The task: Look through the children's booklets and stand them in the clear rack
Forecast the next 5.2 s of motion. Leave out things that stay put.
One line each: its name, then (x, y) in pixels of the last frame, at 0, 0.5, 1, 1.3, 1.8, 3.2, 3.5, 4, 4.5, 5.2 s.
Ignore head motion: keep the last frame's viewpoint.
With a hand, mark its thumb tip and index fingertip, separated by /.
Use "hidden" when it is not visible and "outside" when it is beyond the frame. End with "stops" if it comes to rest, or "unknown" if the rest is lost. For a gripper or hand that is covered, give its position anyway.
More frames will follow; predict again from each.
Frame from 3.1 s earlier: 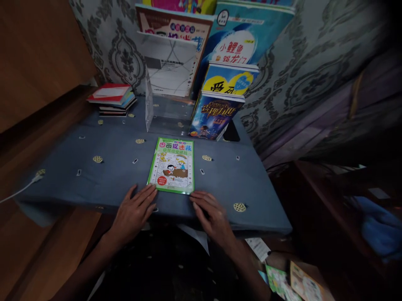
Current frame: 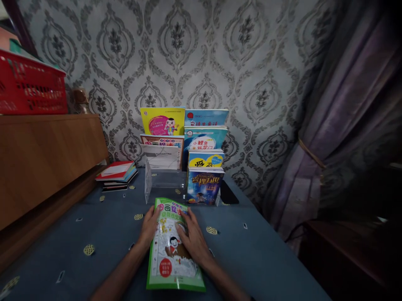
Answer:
green-bordered picture puzzle booklet: (173, 242) (168, 235) (162, 224) (155, 188) (157, 191) (162, 163) (162, 162) (162, 153) (164, 150) (165, 150)
left hand: (161, 204)/(161, 206) (152, 202)/(156, 205) (146, 194)/(150, 197) (137, 169)/(141, 167) (144, 171)/(144, 169) (145, 162)/(146, 158) (146, 162)/(146, 158) (147, 153)/(147, 150) (147, 148)/(144, 142) (148, 147)/(148, 131)
right hand: (178, 225)/(180, 213) (181, 222)/(177, 219) (178, 216)/(177, 216) (172, 186)/(176, 192) (172, 181)/(174, 186) (186, 168)/(178, 157) (183, 166)/(177, 156) (182, 165)/(187, 146) (183, 165)/(184, 149) (182, 166)/(182, 151)

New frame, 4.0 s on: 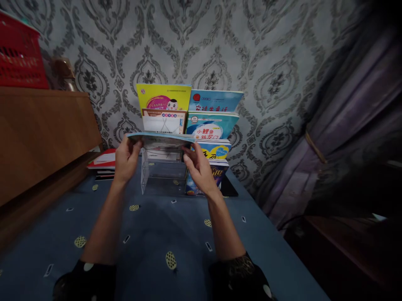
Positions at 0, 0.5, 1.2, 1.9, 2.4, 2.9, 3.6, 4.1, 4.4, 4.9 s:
left hand: (143, 140)/(143, 137) (143, 135)/(140, 128) (145, 134)/(145, 114) (149, 125)/(148, 109) (144, 120)/(138, 110) (143, 121)/(143, 121) (144, 132)/(147, 134) stops
right hand: (185, 156)/(190, 134) (186, 156)/(187, 137) (184, 157)/(184, 140) (175, 139)/(178, 124) (178, 137)/(177, 122) (176, 137)/(172, 125) (175, 138)/(173, 126) (171, 137)/(179, 121) (171, 138)/(182, 125) (171, 128)/(186, 113)

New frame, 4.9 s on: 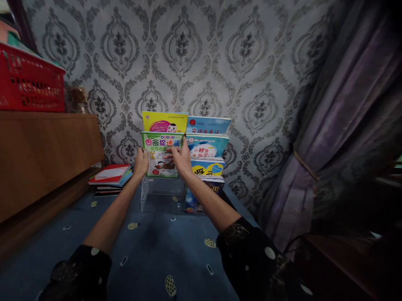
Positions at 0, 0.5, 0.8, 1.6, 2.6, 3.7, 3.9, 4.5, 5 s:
right hand: (171, 148)/(184, 134) (171, 144)/(181, 133) (172, 148)/(179, 137) (173, 148)/(180, 139) (172, 154)/(180, 142) (173, 159)/(179, 149) (173, 163)/(179, 153) (172, 168)/(177, 159) (172, 171)/(177, 159)

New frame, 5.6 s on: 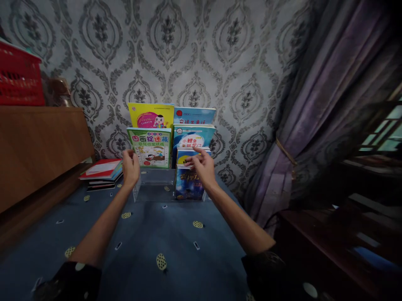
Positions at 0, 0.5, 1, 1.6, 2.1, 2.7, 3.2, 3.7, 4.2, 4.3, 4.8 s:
yellow and blue book: (187, 158) (195, 157) stops
left hand: (135, 153)/(135, 150) (175, 164)/(173, 154) (176, 162)/(173, 152) (177, 164)/(173, 153) stops
right hand: (192, 156)/(191, 147) (209, 149)/(207, 146) (208, 149)/(205, 146) (208, 150)/(206, 148) (207, 149)/(205, 146) (208, 148)/(205, 149) (210, 147)/(207, 151) stops

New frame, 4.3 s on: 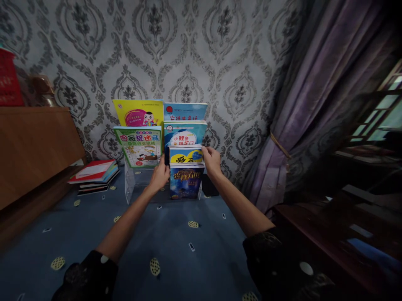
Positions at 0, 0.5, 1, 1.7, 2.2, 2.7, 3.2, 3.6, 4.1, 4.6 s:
left hand: (169, 166)/(164, 153) (169, 165)/(164, 153) (168, 167)/(165, 154) (172, 161)/(170, 151) (174, 161)/(170, 151) (175, 162)/(171, 151) (157, 187)/(161, 180) (106, 202)/(109, 201) (108, 201)/(112, 198) (103, 182)/(101, 172)
right hand: (202, 146)/(199, 151) (202, 145)/(198, 150) (203, 146)/(197, 151) (204, 152)/(197, 158) (204, 153)/(196, 156) (200, 154)/(196, 152) (210, 166)/(214, 158) (142, 228)/(137, 222) (101, 267)/(92, 266) (103, 267)/(93, 270)

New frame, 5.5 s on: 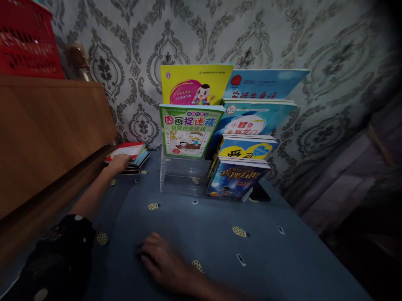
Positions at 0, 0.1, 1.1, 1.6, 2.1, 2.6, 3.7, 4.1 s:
red booklet with white text panel: (126, 152) (126, 152) (127, 152) (130, 163) (130, 184) (130, 215) (165, 252) (211, 272)
left hand: (128, 161)/(130, 163) (128, 162)/(130, 163) (132, 159)/(131, 159) (125, 163)/(121, 158) unknown
right hand: (143, 258)/(133, 260) (142, 258)/(134, 260) (141, 259)/(135, 260) (139, 259)/(133, 260) (139, 257)/(133, 255) (142, 252)/(132, 250) (207, 242)/(196, 239) (211, 231)/(205, 230)

